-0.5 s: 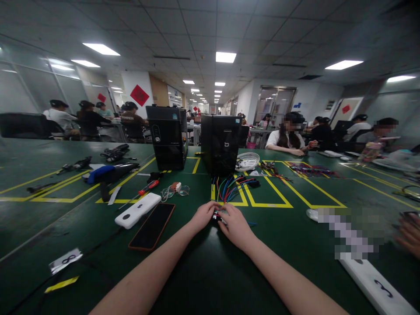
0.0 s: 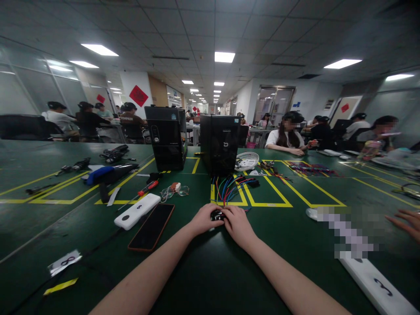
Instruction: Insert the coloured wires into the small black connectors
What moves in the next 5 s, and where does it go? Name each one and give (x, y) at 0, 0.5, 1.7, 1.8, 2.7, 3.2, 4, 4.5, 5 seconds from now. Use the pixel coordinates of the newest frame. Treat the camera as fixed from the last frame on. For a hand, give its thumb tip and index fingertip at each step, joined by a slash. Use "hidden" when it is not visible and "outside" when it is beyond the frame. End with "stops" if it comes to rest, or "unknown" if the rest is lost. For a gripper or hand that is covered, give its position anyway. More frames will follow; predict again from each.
right hand: (226, 219)/(221, 211) (225, 217)/(221, 217) (229, 213)/(226, 213) (228, 215)/(224, 215) (230, 215)/(227, 215) (230, 214)/(227, 214) (228, 215)/(225, 215) (220, 230)/(218, 230) (229, 230)/(226, 227)

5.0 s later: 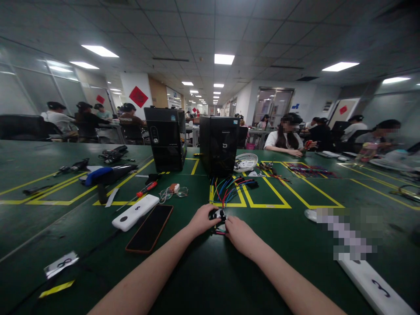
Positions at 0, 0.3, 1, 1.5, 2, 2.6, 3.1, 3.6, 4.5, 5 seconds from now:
small black connector with coloured wires: (219, 215) (220, 215) (221, 215) (230, 221) (266, 206) stops
left hand: (220, 220)/(220, 210) (220, 220)/(220, 210) (220, 220)/(220, 210) (222, 225)/(225, 207) (222, 223)/(225, 216) stops
right hand: (227, 232)/(224, 228) (232, 234)/(223, 229) (268, 223)/(261, 215) (232, 222)/(236, 221) (277, 206)/(278, 209) (271, 201)/(268, 198) (270, 204)/(266, 202) (273, 200)/(271, 199) (276, 204)/(272, 205) (273, 207)/(269, 210)

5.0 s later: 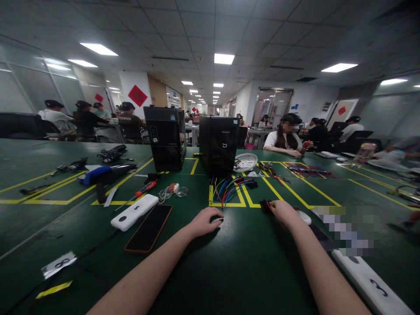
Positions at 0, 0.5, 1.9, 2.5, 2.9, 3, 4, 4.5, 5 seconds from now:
small black connector with coloured wires: (266, 207) (264, 207) (265, 207) (264, 208) (237, 221) (229, 223) (219, 220) (219, 221) (218, 217)
left hand: (221, 222)/(224, 218) (222, 222)/(225, 218) (221, 222)/(224, 218) (221, 222)/(225, 219) (221, 218)/(225, 216) (221, 216)/(224, 217) (219, 212)/(218, 217) stops
right hand: (272, 207)/(268, 210) (270, 208)/(267, 209) (272, 199)/(269, 202) (271, 203)/(270, 203) (242, 211)/(240, 213) (235, 214)/(233, 216) (222, 225)/(219, 210) (219, 227)/(219, 209) (220, 229)/(216, 213)

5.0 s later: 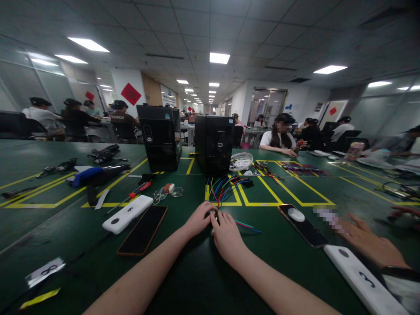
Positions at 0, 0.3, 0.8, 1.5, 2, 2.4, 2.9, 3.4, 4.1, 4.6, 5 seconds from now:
left hand: (214, 213)/(219, 211) (213, 213)/(218, 212) (215, 212)/(218, 212) (216, 222)/(219, 211) (217, 221)/(219, 211) (214, 218)/(217, 208) (217, 223)/(219, 211) (219, 226)/(219, 214) (216, 219)/(217, 209) (214, 216)/(214, 207) (213, 214)/(214, 206)
right hand: (215, 229)/(211, 212) (215, 231)/(211, 211) (218, 228)/(213, 214) (220, 216)/(217, 215) (221, 215)/(218, 217) (214, 224)/(212, 225) (223, 214)/(220, 212) (226, 211)/(223, 210) (226, 213)/(223, 212) (224, 212)/(220, 211) (221, 231)/(214, 229)

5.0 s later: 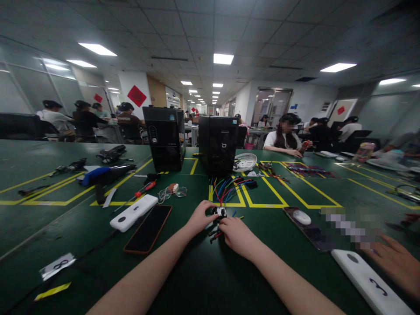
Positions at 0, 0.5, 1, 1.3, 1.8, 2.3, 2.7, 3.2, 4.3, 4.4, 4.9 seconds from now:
small black connector with coloured wires: (221, 213) (220, 213) (229, 218) (265, 203) (273, 206) stops
left hand: (217, 215)/(218, 207) (217, 215)/(218, 208) (218, 219)/(223, 207) (219, 220)/(223, 212) (220, 220)/(223, 216) stops
right hand: (225, 233)/(217, 230) (225, 228)/(221, 225) (230, 222)/(235, 219) (262, 205)/(269, 206) (275, 201)/(281, 203) (278, 202)/(277, 200) (276, 202)/(273, 200) (274, 204)/(271, 203) (280, 205)/(279, 207) (280, 205)/(278, 208) (278, 208)/(276, 211)

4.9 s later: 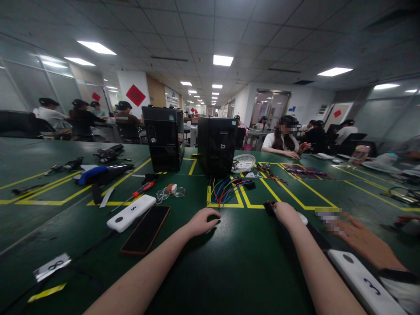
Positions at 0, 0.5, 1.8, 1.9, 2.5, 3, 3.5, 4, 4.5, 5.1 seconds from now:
small black connector with coloured wires: (269, 208) (270, 208) (217, 224) (218, 223) (214, 224) (214, 223) (213, 221) (214, 220) stops
left hand: (218, 221)/(221, 218) (218, 221)/(221, 217) (215, 212)/(219, 213) (216, 212)/(218, 215) (214, 210)/(214, 215) (213, 211)/(216, 210) (212, 209)/(217, 211) (214, 211)/(218, 215) (216, 215)/(221, 215) (220, 225)/(221, 214)
right hand: (275, 209)/(273, 212) (280, 201)/(276, 199) (225, 223)/(218, 217) (224, 222)/(218, 217) (215, 230)/(213, 216) (219, 229)/(215, 221) (217, 226)/(212, 220) (217, 227)/(213, 222) (221, 220)/(219, 219) (222, 219)/(220, 220)

